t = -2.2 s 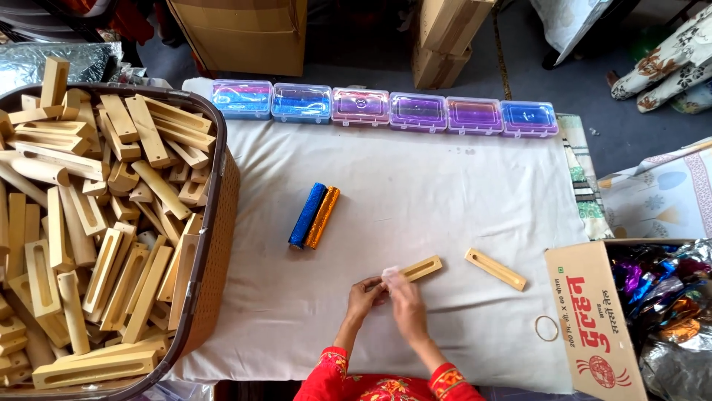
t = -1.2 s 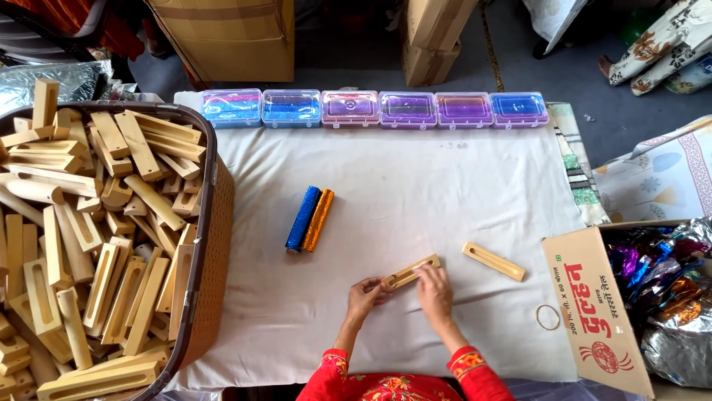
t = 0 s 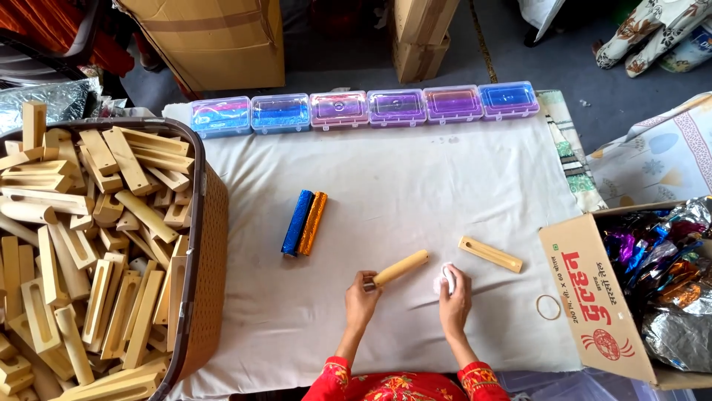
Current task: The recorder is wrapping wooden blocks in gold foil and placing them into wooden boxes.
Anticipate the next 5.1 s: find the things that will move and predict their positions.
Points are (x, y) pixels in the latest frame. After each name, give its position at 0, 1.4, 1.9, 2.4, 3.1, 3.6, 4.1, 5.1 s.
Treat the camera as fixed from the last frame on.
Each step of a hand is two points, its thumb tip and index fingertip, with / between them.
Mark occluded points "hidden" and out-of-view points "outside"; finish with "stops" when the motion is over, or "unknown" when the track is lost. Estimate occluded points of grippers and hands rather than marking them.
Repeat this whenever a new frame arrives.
wooden mould half with hole: (491, 254) (491, 254) (491, 254) (491, 254) (491, 254) (495, 255) (434, 265) (397, 271)
small pale pink cloth: (445, 280) (436, 259) (386, 280) (391, 279) (493, 248) (534, 246) stops
left hand: (378, 283)/(371, 271) (376, 286)/(375, 276) (376, 293)/(375, 276) (379, 293)/(375, 275) (381, 293)/(377, 274) (381, 292)/(377, 274) (393, 282)/(388, 267) (375, 288)/(372, 270)
right hand: (441, 280)/(443, 267) (438, 261)/(431, 247) (389, 292)/(383, 282) (389, 290)/(384, 280) (491, 249)/(495, 239) (468, 254)/(476, 233) (450, 252)/(458, 233) (420, 275)/(417, 255)

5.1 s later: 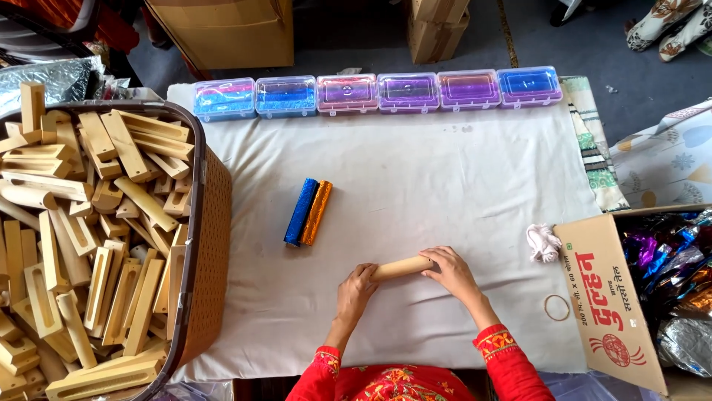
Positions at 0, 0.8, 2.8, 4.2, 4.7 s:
wooden mould half with hole: (400, 267) (397, 268) (390, 265) (409, 247) (409, 247)
silver and blue foil sheets: (686, 342) (686, 342) (686, 342) (686, 342) outside
left hand: (377, 284)/(375, 265) (374, 284)/(369, 258) (329, 343)/(330, 329) (441, 304)/(447, 300) (526, 302)/(536, 296)
right hand: (423, 273)/(421, 251) (422, 276)/(420, 255) (405, 278)/(396, 244) outside outside

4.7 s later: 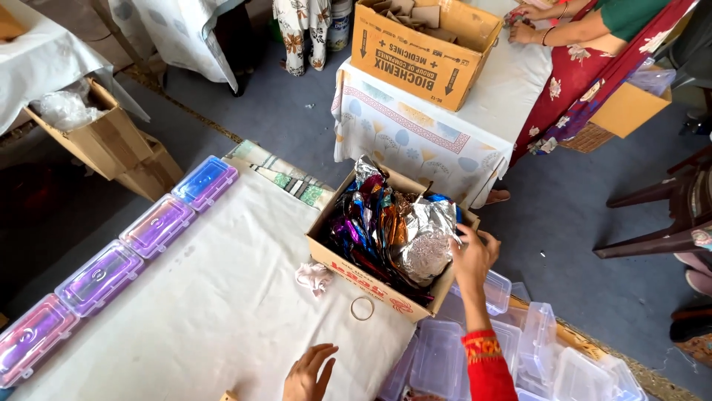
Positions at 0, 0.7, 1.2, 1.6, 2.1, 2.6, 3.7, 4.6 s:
silver and blue foil sheets: (428, 239) (423, 245) (413, 231) (410, 226) (402, 227) (396, 234) (391, 215) (390, 218)
round beige lump: hidden hidden hidden hidden hidden (410, 218) (390, 234) (390, 230)
left hand: (333, 360)/(335, 347) (385, 270)/(373, 249) (405, 270)/(398, 243) (403, 248)/(404, 241) (380, 231)/(378, 209) (377, 248)/(366, 218) (365, 244)/(361, 235) (361, 218)/(358, 217)
right hand: (449, 240)/(459, 224) (411, 266)/(421, 255) (409, 251)/(427, 237) (392, 274)/(390, 259) (420, 277)/(417, 249) (406, 238)/(404, 205) (391, 242)/(397, 221) (381, 240)/(392, 220)

